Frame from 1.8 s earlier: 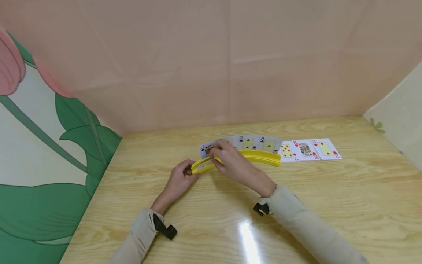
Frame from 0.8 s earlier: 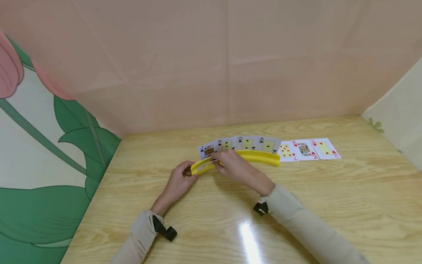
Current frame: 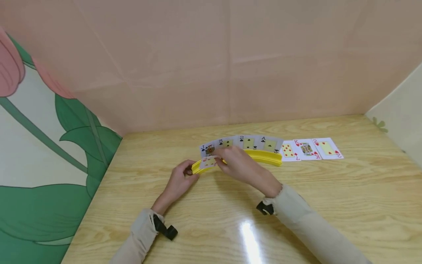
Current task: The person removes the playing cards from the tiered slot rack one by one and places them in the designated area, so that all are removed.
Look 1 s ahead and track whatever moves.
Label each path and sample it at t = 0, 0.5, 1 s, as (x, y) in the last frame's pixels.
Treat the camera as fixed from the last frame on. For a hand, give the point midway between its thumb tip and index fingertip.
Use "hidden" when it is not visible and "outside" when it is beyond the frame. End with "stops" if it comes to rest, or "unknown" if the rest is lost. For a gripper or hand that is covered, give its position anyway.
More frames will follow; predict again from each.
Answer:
four of hearts playing card: (209, 162) (214, 169) (233, 160)
right hand: (222, 160) (220, 161) (238, 153)

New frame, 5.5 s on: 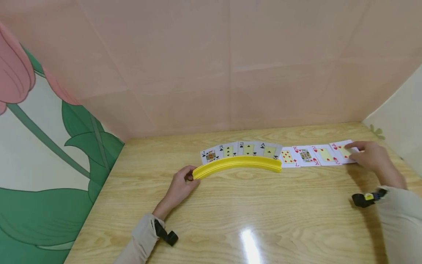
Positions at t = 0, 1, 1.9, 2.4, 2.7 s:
right hand: (359, 151) (357, 153) (343, 140) (326, 134) (314, 134)

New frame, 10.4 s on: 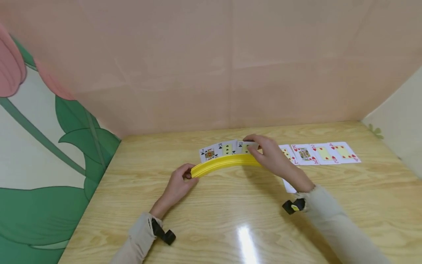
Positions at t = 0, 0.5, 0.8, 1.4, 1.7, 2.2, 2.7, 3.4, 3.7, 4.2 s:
two of spades playing card: (246, 147) (248, 148) (249, 147) (252, 149) (253, 150) (257, 153) (266, 154) (267, 156) (267, 160) (276, 157)
right hand: (253, 144) (256, 145) (257, 144) (259, 136) (260, 139) (262, 147) (273, 151) (272, 153) (272, 155) (282, 151)

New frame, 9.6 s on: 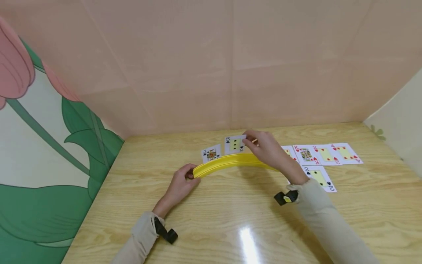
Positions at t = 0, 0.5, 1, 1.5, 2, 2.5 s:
three of spades playing card: (235, 144) (238, 143) (237, 140) (244, 146) (260, 156) (274, 158)
right hand: (250, 140) (251, 133) (251, 136) (257, 143) (275, 152) (288, 155)

